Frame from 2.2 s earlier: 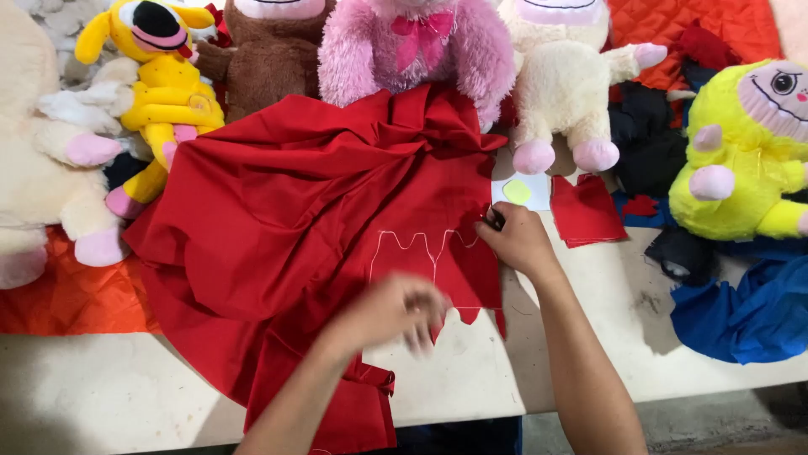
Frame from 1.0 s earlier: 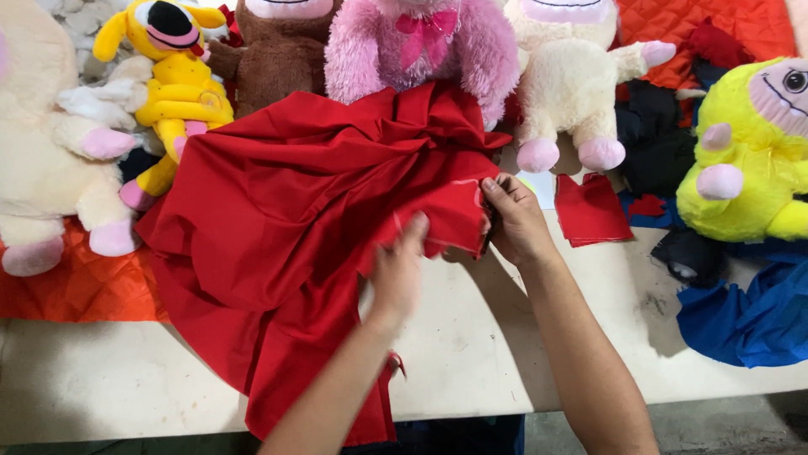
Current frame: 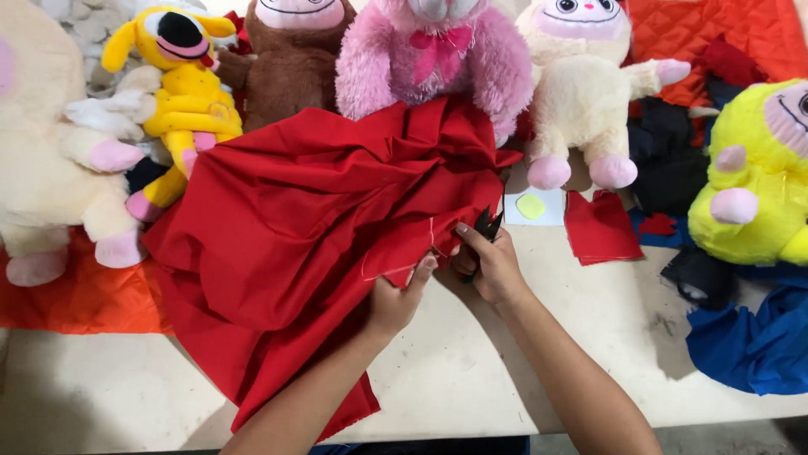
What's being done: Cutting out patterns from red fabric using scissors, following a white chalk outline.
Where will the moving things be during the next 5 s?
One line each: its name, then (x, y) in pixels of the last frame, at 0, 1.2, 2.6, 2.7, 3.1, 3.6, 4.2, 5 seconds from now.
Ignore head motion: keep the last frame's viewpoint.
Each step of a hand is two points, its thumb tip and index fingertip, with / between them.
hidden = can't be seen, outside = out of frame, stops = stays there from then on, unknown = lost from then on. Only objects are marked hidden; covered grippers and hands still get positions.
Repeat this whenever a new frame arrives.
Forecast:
large red fabric with chalk outline: (322, 240) (301, 254) (301, 243) (303, 243) (301, 245) (301, 245) (302, 242) (298, 248)
small black thread snips: (481, 236) (427, 261) (421, 260) (421, 258) (420, 261) (420, 260) (470, 256) (433, 270)
left hand: (431, 260)/(429, 256) (402, 244)/(392, 205) (413, 268)/(409, 212) (414, 270)/(409, 216) (413, 271)/(407, 212) (413, 268)/(404, 208) (429, 291)/(422, 222) (401, 245)/(394, 217)
right hand: (454, 227)/(462, 240) (426, 264)/(414, 254) (430, 253)/(432, 282) (429, 253)/(431, 282) (428, 256)/(434, 286) (427, 256)/(432, 284) (445, 254)/(453, 263) (443, 270)/(435, 266)

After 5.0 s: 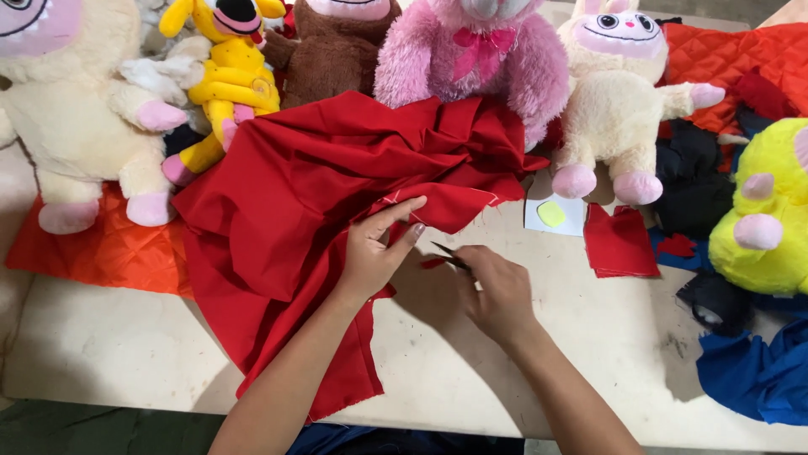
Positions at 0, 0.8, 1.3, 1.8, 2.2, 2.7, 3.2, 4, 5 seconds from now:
small black thread snips: (454, 259) (448, 256) (448, 253) (449, 250) (451, 251) (446, 250) (446, 252) (469, 256) (422, 264)
left hand: (427, 229)/(425, 200) (428, 252)/(435, 215) (436, 251)/(443, 209) (432, 249)/(438, 207) (432, 248)/(435, 204) (442, 260)/(448, 217) (443, 260)/(450, 217) (440, 264)/(442, 203) (402, 209)/(404, 184)
right hand: (465, 261)/(458, 255) (457, 247)/(451, 272) (458, 244)/(453, 266) (455, 242)/(449, 258) (457, 242)/(450, 263) (452, 235)/(447, 258) (447, 232)/(442, 255) (447, 256)/(449, 254) (449, 274)/(446, 261)

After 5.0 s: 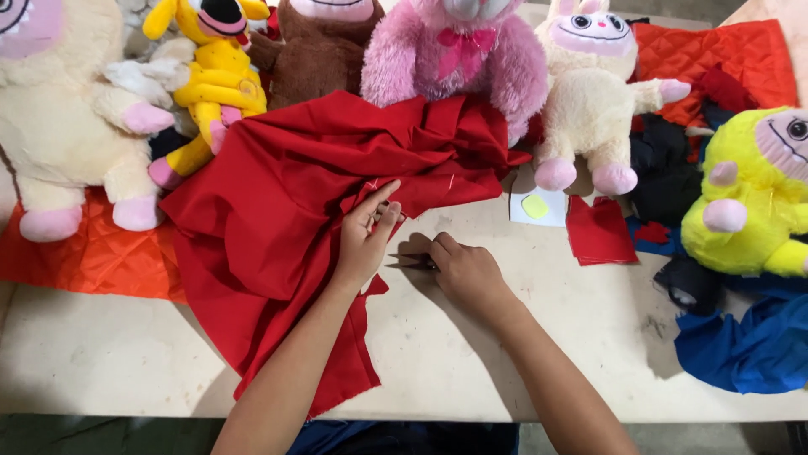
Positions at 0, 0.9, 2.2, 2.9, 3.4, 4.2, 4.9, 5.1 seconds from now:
large red fabric with chalk outline: (316, 215) (323, 211) (331, 191) (321, 203) (319, 207) (325, 205) stops
small black thread snips: (417, 262) (670, 214) (482, 243) (500, 232) (450, 242) (449, 255) stops
left hand: (398, 207)/(398, 183) (400, 209)/(405, 193) (455, 154)/(417, 174) (433, 217)/(425, 221) (415, 218)/(413, 221) (429, 237)/(419, 232) (433, 245)/(417, 238) (433, 245)/(417, 238)
right hand: (443, 271)/(440, 258) (645, 217)/(670, 216) (480, 234)/(469, 225) (489, 227)/(491, 200) (468, 248)/(448, 236) (464, 246)/(443, 278) (461, 240)/(452, 271) (461, 243)/(453, 275)

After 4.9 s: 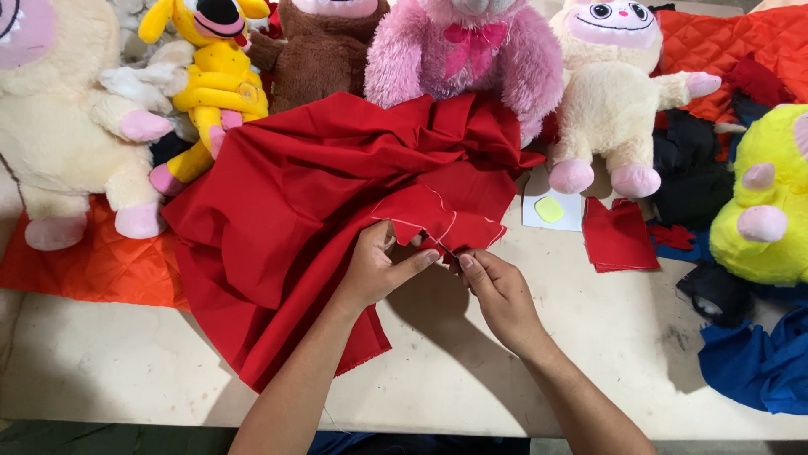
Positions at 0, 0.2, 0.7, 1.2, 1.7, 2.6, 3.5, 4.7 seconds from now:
large red fabric with chalk outline: (323, 212) (323, 212) (323, 214) (325, 212) (324, 213) (322, 217) (316, 219) (302, 190)
small black thread snips: (454, 259) (454, 259) (452, 257) (455, 257) (453, 256) (489, 262) (427, 250) (438, 216)
left hand: (437, 254)/(420, 246) (437, 254)/(420, 246) (440, 258)/(425, 249) (442, 258)/(428, 250) (447, 262)/(433, 250) (445, 272)/(432, 252) (416, 222)/(412, 222) (429, 217)/(413, 216)
right hand: (467, 249)/(457, 281) (466, 252)/(459, 285) (466, 251)/(457, 283) (465, 252)/(460, 284) (465, 252)/(459, 284) (468, 261)/(466, 256) (451, 247)/(425, 264) (457, 194)/(458, 248)

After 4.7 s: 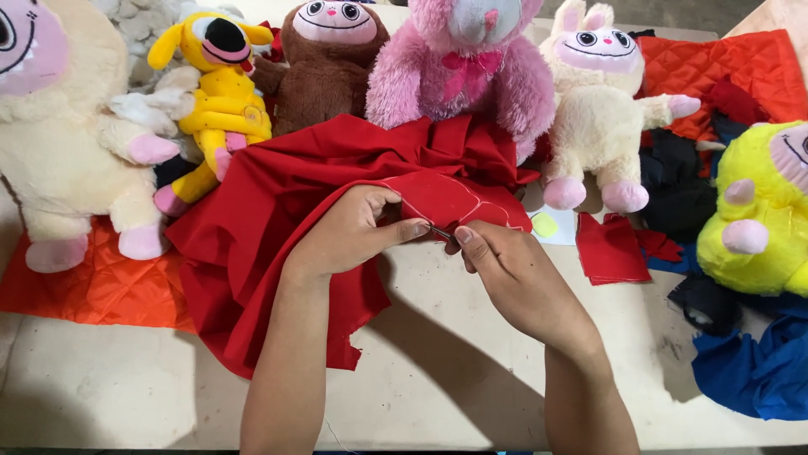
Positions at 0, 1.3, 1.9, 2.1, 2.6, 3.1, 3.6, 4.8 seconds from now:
large red fabric with chalk outline: (316, 212) (317, 213) (316, 213) (316, 213) (318, 213) (318, 212) (322, 215) (343, 224)
small black thread snips: (446, 235) (442, 236) (443, 234) (438, 230) (432, 227) (431, 227) (493, 230) (560, 198)
left hand: (438, 236)/(421, 235) (441, 243)/(421, 231) (430, 240)/(413, 234) (431, 240)/(417, 233) (448, 248)/(429, 240) (437, 250)/(430, 234) (456, 264)/(447, 239) (499, 257)/(490, 248)
right hand: (464, 214)/(465, 265) (448, 211)/(451, 259) (451, 212)/(454, 262) (449, 213)/(456, 262) (451, 217)/(456, 261) (447, 216)/(454, 262) (459, 240)/(459, 225) (522, 194)/(520, 170)

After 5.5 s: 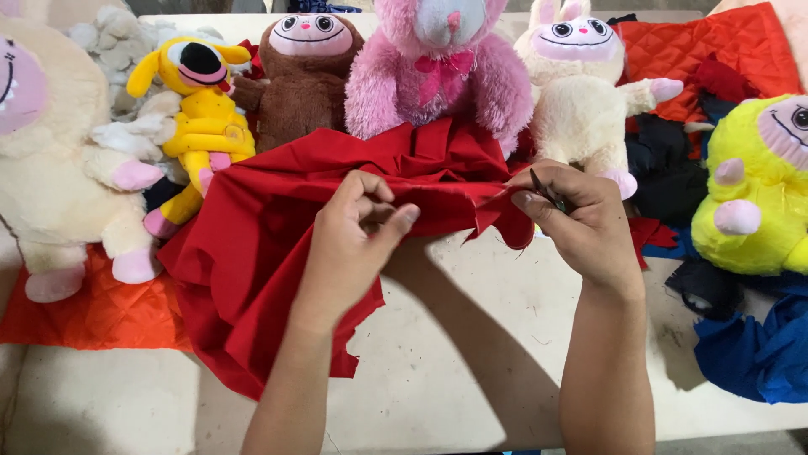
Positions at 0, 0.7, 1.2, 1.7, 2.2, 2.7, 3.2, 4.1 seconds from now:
large red fabric with chalk outline: (309, 227) (330, 243) (337, 253) (347, 251) (337, 252) (349, 262) (329, 248) (325, 250)
small black thread snips: (548, 193) (525, 209) (543, 188) (490, 221) (480, 176) (563, 189) (484, 240) (509, 222)
left hand: (405, 209)/(381, 192) (457, 366)/(447, 333) (415, 248)/(415, 232) (348, 180)/(362, 175) (364, 199)/(335, 206) (402, 229)/(389, 158) (462, 266)/(459, 198) (520, 366)/(507, 286)
right hand: (515, 193)/(506, 188) (501, 203)/(483, 196) (527, 198)/(535, 195) (464, 240)/(493, 245) (456, 177)/(465, 187) (498, 209)/(505, 190) (450, 271)/(445, 226) (463, 245)/(467, 147)

